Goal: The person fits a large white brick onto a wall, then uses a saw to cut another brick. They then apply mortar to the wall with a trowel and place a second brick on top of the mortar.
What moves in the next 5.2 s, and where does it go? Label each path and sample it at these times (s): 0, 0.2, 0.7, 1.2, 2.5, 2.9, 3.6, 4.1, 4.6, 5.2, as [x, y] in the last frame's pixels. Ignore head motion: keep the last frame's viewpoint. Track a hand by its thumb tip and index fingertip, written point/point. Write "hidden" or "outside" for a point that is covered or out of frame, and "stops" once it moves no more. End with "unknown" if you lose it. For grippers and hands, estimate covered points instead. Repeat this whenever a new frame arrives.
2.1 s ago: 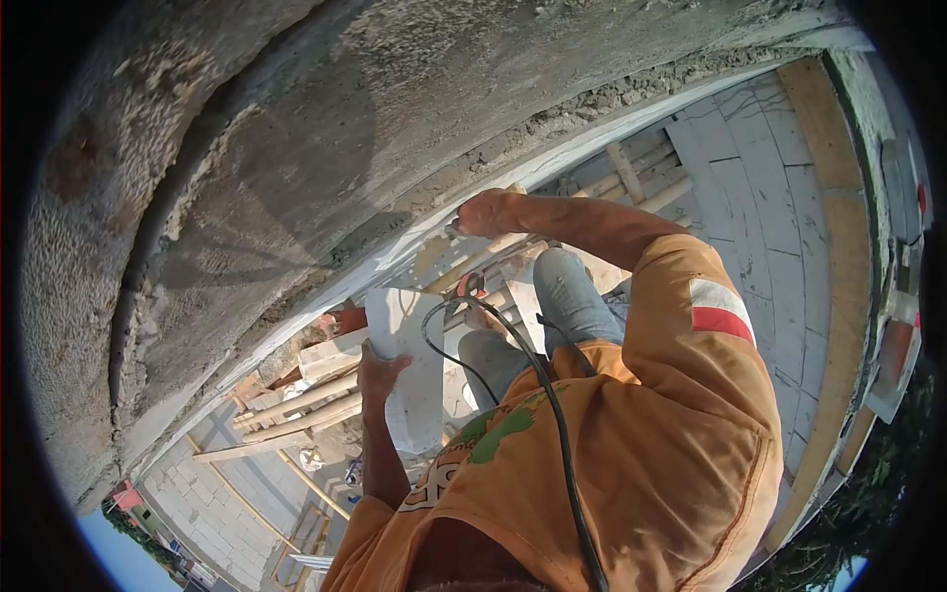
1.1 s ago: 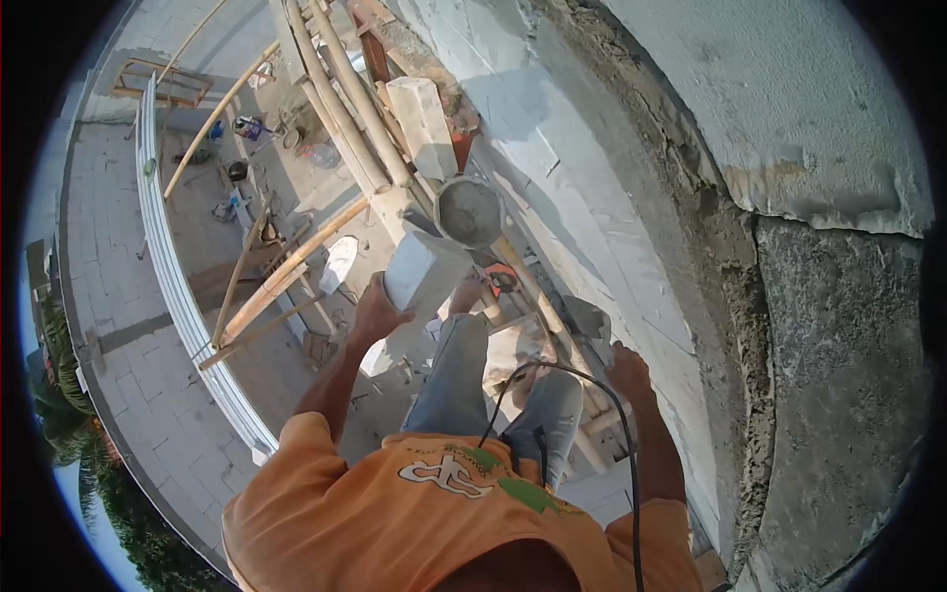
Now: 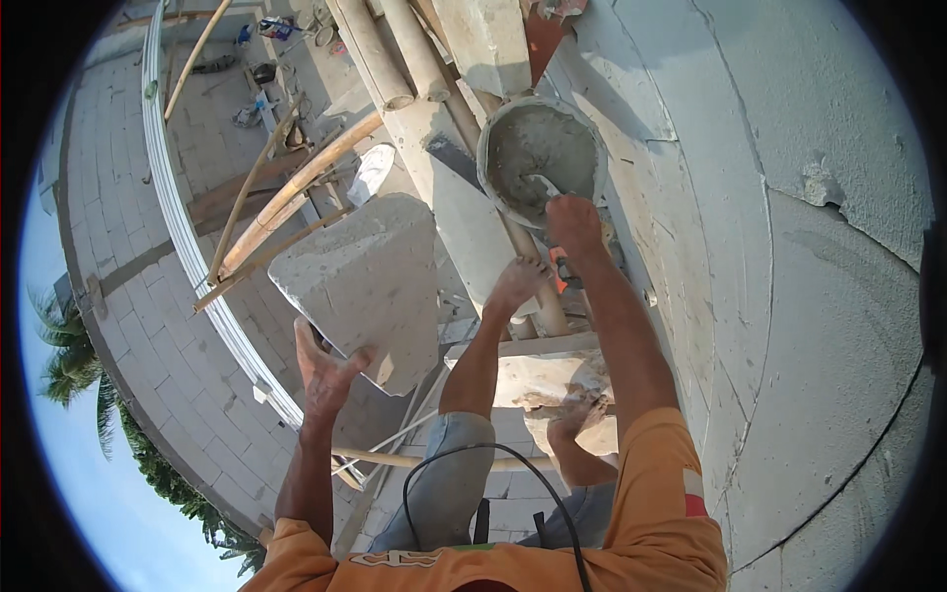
large white brick: [367, 289] [369, 280] [406, 245] [432, 236] [463, 228] [453, 219] [401, 217] [375, 228] [398, 224] [411, 221]
metal trowel: [542, 186] [543, 195] [613, 211] [526, 214] [519, 253] [635, 244] [602, 217] [542, 197] [593, 207] [502, 283]
left hand: [375, 353]/[325, 313] [375, 344]/[331, 297] [394, 317]/[343, 259] [427, 310]/[364, 236] [436, 296]/[392, 206] [425, 297]/[382, 203] [388, 290]/[346, 225] [379, 294]/[328, 245] [390, 304]/[337, 244] [419, 297]/[352, 231]
right hand: [561, 211]/[564, 209] [572, 215]/[576, 211] [641, 271]/[640, 228] [580, 308]/[597, 265] [566, 300]/[583, 274] [619, 278]/[643, 246] [604, 262]/[612, 234] [571, 220]/[575, 217] [627, 280]/[633, 236] [557, 355]/[571, 323]

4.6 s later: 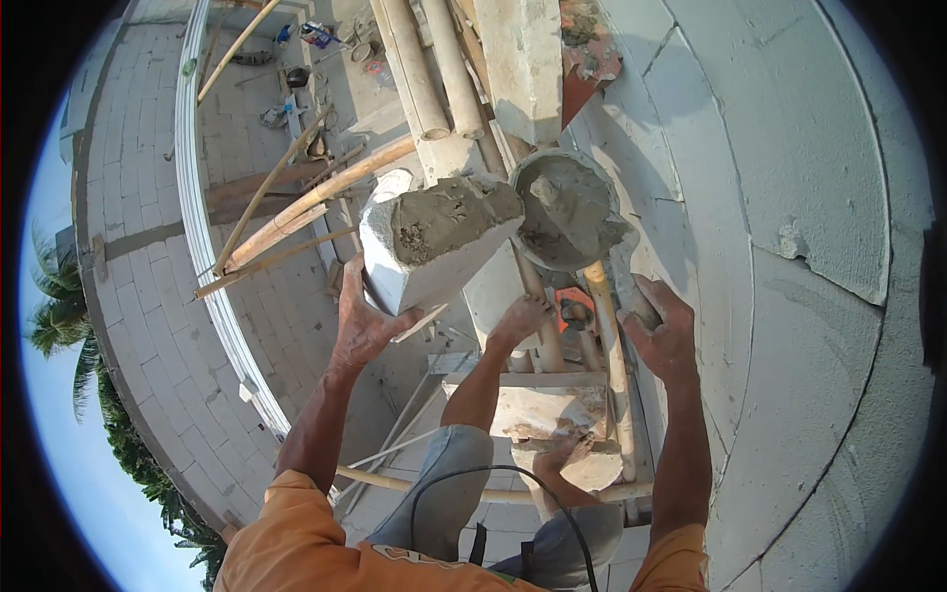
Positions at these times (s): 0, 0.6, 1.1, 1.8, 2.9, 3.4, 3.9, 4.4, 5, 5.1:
large white brick: [435, 246] [453, 244] [464, 249] [438, 238] hidden hidden hidden hidden hidden hidden
metal trowel: [610, 252] [537, 303] [579, 211] [575, 251] [596, 312] stops
left hand: [419, 316]/[376, 254] [450, 311]/[398, 244] [446, 329]/[395, 256] [422, 320]/[374, 259] unknown
right hand: [629, 318]/[638, 280] [566, 374]/[582, 345] [597, 296]/[615, 262] [580, 299]/[591, 281] unknown

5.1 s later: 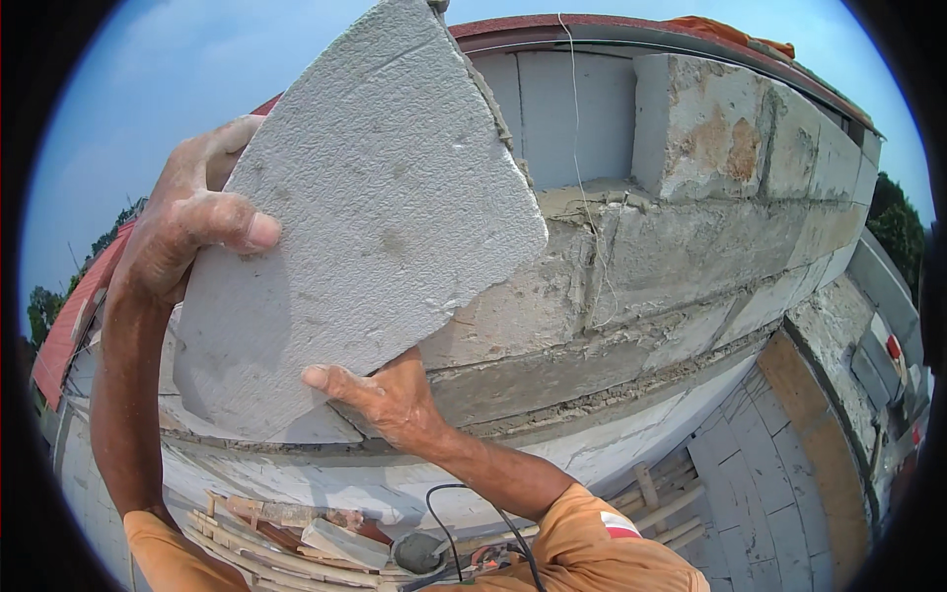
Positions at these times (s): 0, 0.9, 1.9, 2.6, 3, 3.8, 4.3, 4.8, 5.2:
large white brick: [355, 229] [481, 253] [373, 172] [387, 160] [420, 151] [493, 109] [468, 112] [464, 118] [454, 116]
left hand: [271, 224]/[282, 132] [415, 44]/[440, 17] [425, 32]/[419, 26] [407, 29]/[407, 20] [400, 21]/[407, 11] [402, 24]/[411, 15] [410, 32]/[418, 17] [259, 118]/[258, 104] [325, 125]/[337, 130]
right hand: [311, 382]/[338, 327] [453, 365]/[482, 317] [343, 258]/[340, 256] [368, 233]/[352, 246] [384, 220]/[373, 239] [461, 133]/[442, 144] [479, 139]/[474, 143] [487, 138]/[483, 139] [489, 143]/[498, 142]

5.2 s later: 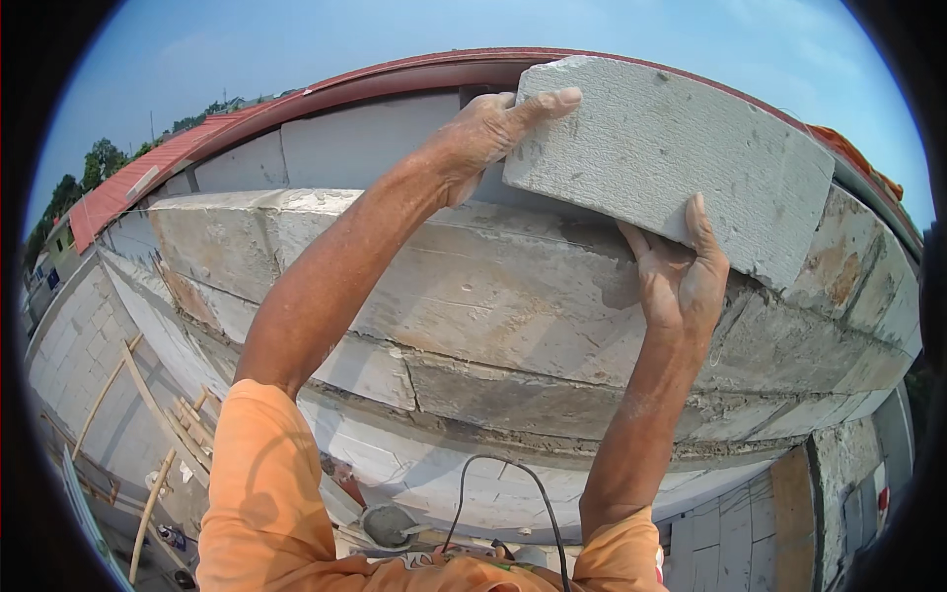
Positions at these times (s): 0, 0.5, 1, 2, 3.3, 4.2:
large white brick: [669, 160] [692, 171] [676, 162] [674, 182] [682, 188] [673, 189]
left hand: [571, 111]/[539, 113] [557, 79]/[542, 81] [534, 77]/[529, 79] [547, 131]/[531, 132] [557, 170]/[527, 149] [578, 196]/[547, 148]
right hand: [694, 200]/[680, 195] [696, 199]/[657, 193] [790, 286]/[801, 283] [780, 264]/[795, 258] [827, 212]/[849, 208] [829, 224]/[853, 212]

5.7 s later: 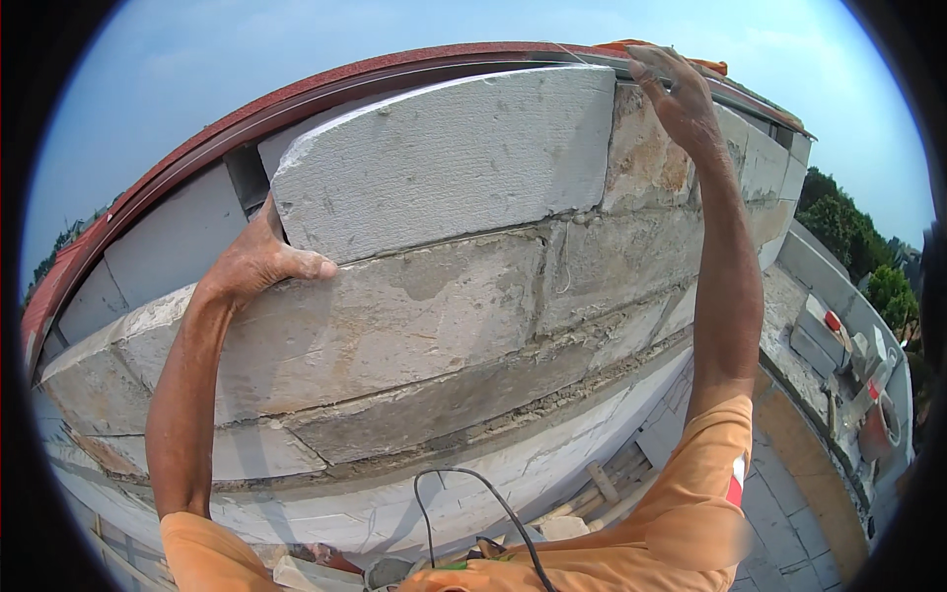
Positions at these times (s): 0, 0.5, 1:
right hand: [626, 70]/[634, 47] [586, 87]/[598, 55] [587, 92]/[598, 59]

